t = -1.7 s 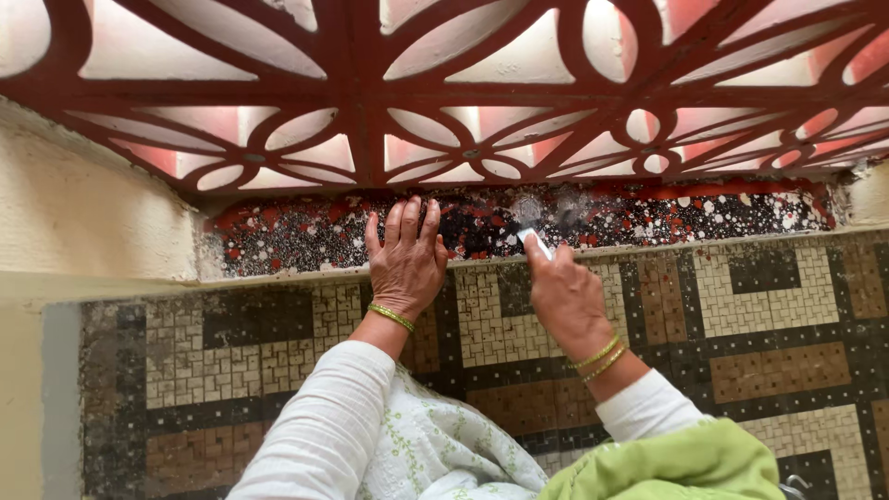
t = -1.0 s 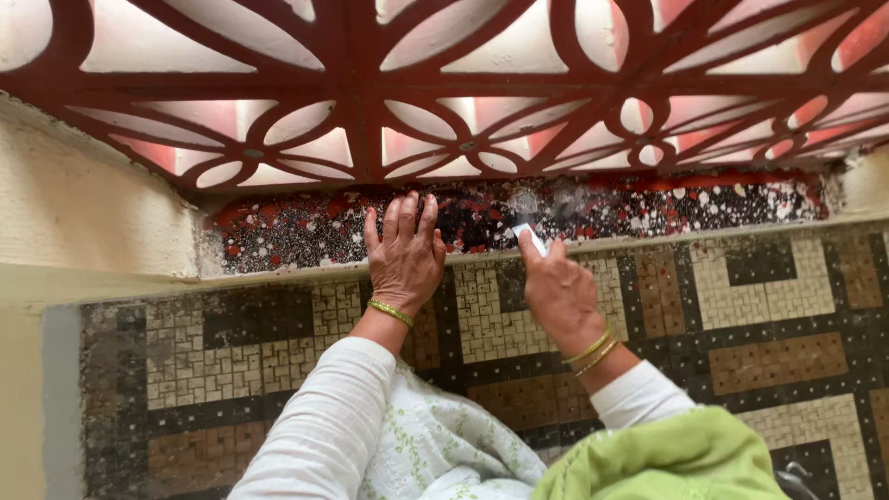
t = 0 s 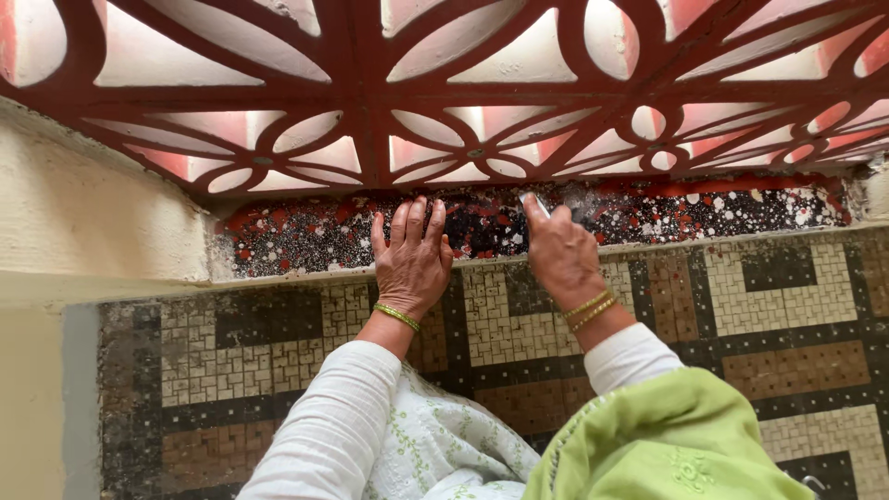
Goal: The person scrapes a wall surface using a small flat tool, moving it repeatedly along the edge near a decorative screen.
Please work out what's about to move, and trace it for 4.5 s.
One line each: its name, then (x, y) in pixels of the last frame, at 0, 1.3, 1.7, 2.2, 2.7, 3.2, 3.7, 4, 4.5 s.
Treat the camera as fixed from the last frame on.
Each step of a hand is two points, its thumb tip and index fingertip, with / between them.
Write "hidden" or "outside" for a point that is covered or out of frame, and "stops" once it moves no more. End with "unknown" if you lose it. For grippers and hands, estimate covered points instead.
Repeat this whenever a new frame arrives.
small flat metal scraper: (536, 208) (559, 246) (554, 243) (554, 226) (550, 218) (546, 246) (541, 221) (542, 222) (544, 215)
right hand: (534, 213)/(529, 189) (561, 260)/(556, 235) (553, 258)/(549, 235) (561, 234)/(552, 211) (554, 231)/(547, 207) (554, 264)/(540, 237) (553, 232)/(539, 206) (550, 236)/(538, 208) (551, 223)/(542, 196)

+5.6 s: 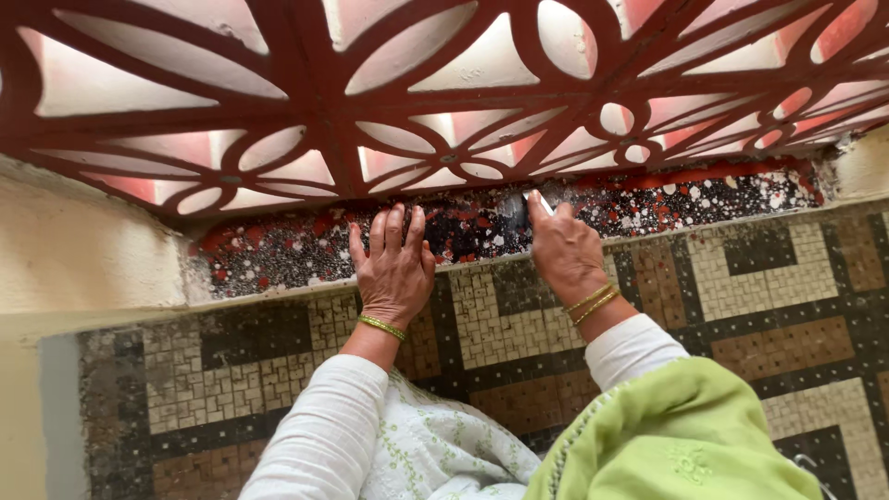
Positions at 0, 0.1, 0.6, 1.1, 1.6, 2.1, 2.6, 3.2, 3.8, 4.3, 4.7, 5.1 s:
small flat metal scraper: (539, 204) (541, 211) (516, 267) (420, 230) (462, 223) (450, 235) (463, 224) (440, 236) (446, 220) (445, 244) (459, 234) (473, 230)
left hand: (421, 244)/(415, 205) (420, 241)/(415, 204) (441, 248)/(435, 229) (413, 243)/(417, 226) (456, 235)/(466, 222) (441, 239)/(447, 231) (448, 241)/(460, 218) (428, 248)/(442, 222) (435, 224)/(442, 201) (426, 263)/(447, 229) (448, 250)/(461, 218) (452, 233)/(480, 211)
right hand: (544, 210)/(537, 182) (546, 222)/(539, 194) (513, 285)/(528, 249) (497, 322)/(496, 294) (529, 333)/(534, 303) (530, 202)/(551, 168) (528, 204)/(547, 169) stops

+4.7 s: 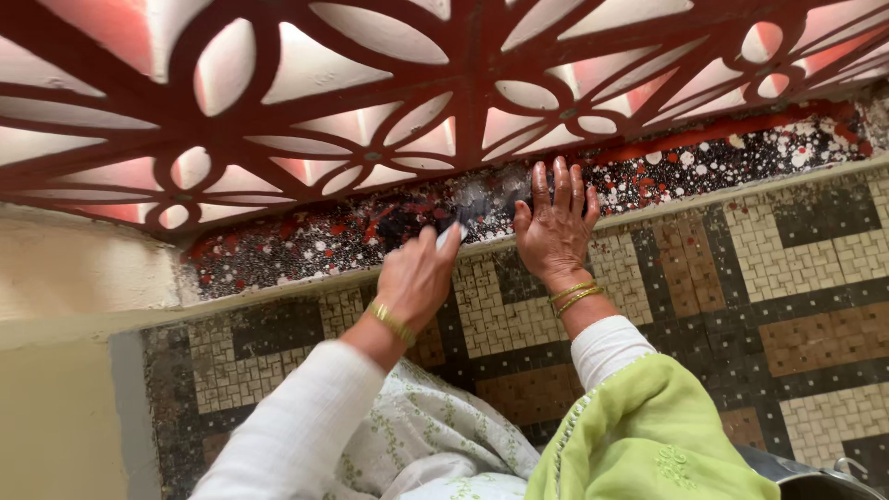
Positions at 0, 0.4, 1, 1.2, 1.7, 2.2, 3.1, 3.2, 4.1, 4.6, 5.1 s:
small flat metal scraper: (449, 236) (460, 231) (457, 233) (474, 228) (470, 230) (460, 230) (449, 235) (457, 228) (469, 227) (488, 221) (503, 215)
left hand: (437, 252)/(450, 220) (438, 236)/(467, 212) (435, 237)/(470, 231) (456, 233)/(485, 224) (454, 228)/(476, 226) (439, 237)/(473, 230) (433, 234)/(458, 226) (442, 236)/(464, 228) (448, 234)/(481, 223) (464, 229)/(493, 217) (486, 225)/(493, 215)
right hand: (521, 204)/(539, 163) (521, 204)/(537, 165) (521, 201)/(541, 160) (521, 202)/(540, 160) (522, 206)/(543, 162) (523, 205)/(549, 158) (530, 207)/(557, 157) (529, 203)/(558, 155) (561, 189)/(582, 139) stops

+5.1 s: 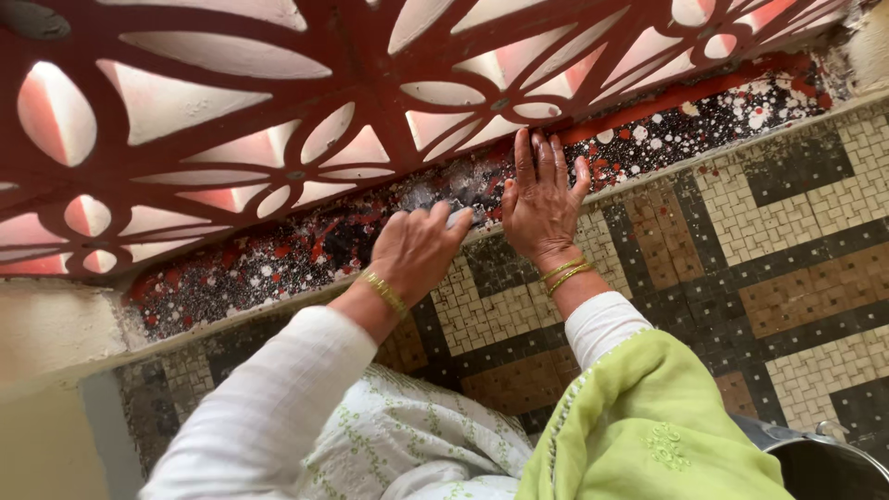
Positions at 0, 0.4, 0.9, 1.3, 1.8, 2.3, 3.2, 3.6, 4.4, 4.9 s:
small flat metal scraper: (460, 218) (463, 209) (447, 235) (442, 230) (441, 223) (437, 215) (445, 208) (467, 188) (476, 180) (471, 176)
left hand: (445, 232)/(451, 220) (447, 225)/(465, 197) (439, 249)/(454, 218) (440, 239)/(445, 206) (434, 239)/(448, 210) (423, 225)/(445, 207) (438, 210)/(446, 208) (461, 196)/(466, 181) (474, 193)/(477, 174) (464, 189)/(478, 165)

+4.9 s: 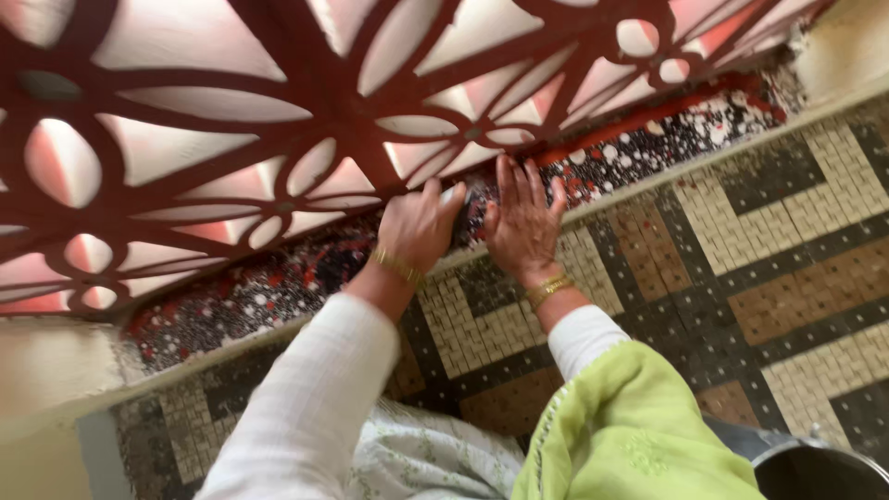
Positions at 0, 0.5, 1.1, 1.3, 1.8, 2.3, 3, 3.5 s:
small flat metal scraper: (451, 196) (456, 195) (441, 254) (468, 268) (525, 238) (493, 232) (507, 228) (492, 248)
left hand: (445, 209)/(458, 185) (443, 203)/(468, 184) (426, 278)/(435, 235) (437, 296)/(454, 268) (411, 277)/(396, 226) (424, 286)/(401, 227) (426, 294)/(402, 232) (426, 293)/(401, 232)
right hand: (492, 202)/(506, 155) (495, 204)/(506, 157) (445, 276)/(453, 261) (463, 276)/(473, 261) (523, 246)/(519, 230) (504, 253)/(494, 228) (518, 246)/(511, 215) (512, 260)/(499, 233)

